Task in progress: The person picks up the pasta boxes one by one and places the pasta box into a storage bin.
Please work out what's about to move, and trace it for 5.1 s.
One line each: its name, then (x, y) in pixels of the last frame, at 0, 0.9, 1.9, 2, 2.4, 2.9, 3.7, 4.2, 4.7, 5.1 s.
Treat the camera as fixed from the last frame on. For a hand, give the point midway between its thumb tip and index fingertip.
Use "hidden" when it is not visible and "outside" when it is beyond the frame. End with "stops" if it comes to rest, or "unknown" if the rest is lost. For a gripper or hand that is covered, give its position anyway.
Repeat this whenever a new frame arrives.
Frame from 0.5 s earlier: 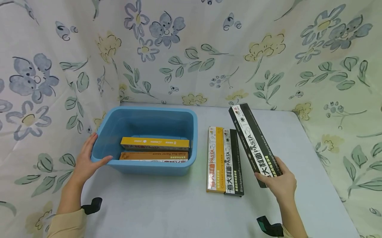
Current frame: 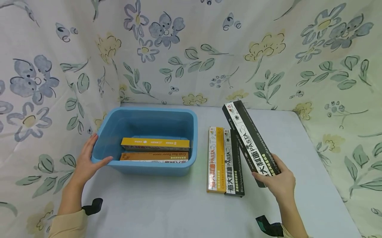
black and white pasta box: (251, 140) (233, 141) (209, 142) (206, 143) (197, 144) (184, 145) (160, 147) (156, 149) (154, 151) (146, 151)
right hand: (264, 164) (251, 164) (230, 164) (228, 164) (222, 162) (212, 157) (187, 149) (175, 147) (163, 148) (155, 149)

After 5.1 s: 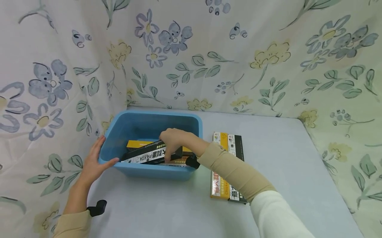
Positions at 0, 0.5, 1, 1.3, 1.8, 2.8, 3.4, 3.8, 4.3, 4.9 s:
black and white pasta box: (236, 154) (236, 154) (236, 154) (236, 154) (236, 154) (236, 154) (237, 165) (240, 165) stops
right hand: (161, 152) (164, 151) (185, 137) (201, 136) (227, 143) (239, 172) (242, 180) (250, 181) (244, 185) (247, 184)

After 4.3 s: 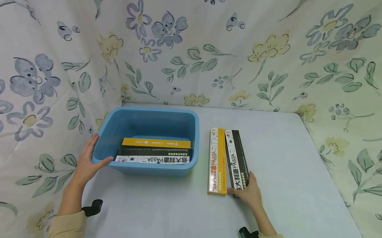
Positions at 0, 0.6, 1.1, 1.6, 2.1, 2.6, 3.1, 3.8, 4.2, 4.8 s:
black and white pasta box: (238, 162) (239, 163) (241, 164) (244, 160) (243, 154) (224, 153) (197, 148) (167, 142) (158, 139) (152, 133)
right hand: (241, 182) (245, 180) (247, 180) (253, 178) (256, 175) (241, 172) (221, 162) (190, 148) (180, 139) (167, 132)

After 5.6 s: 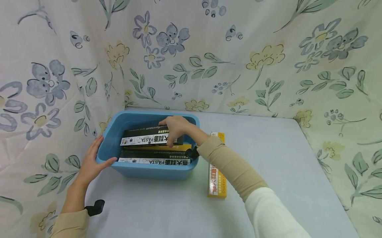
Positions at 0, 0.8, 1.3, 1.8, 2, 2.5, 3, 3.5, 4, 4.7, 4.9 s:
yellow and white pasta box: (217, 171) (217, 171) (217, 171) (217, 171) (217, 171) (217, 171) (217, 171) (217, 171) (216, 151) (219, 152) (221, 154)
right hand: (162, 134) (163, 134) (168, 125) (189, 112) (199, 111) (216, 127) (225, 147) (220, 167) (219, 180) (223, 184) (226, 183)

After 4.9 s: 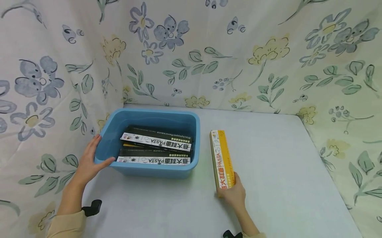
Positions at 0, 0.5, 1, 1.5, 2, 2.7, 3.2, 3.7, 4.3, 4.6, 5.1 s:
yellow and white pasta box: (223, 162) (226, 160) (234, 151) (232, 144) (225, 136) (200, 135) (181, 138) (164, 142) (153, 151) (150, 151) (152, 155)
right hand: (227, 182) (234, 179) (242, 170) (242, 163) (236, 158) (219, 153) (207, 151) (189, 147) (168, 149) (164, 151) (174, 137)

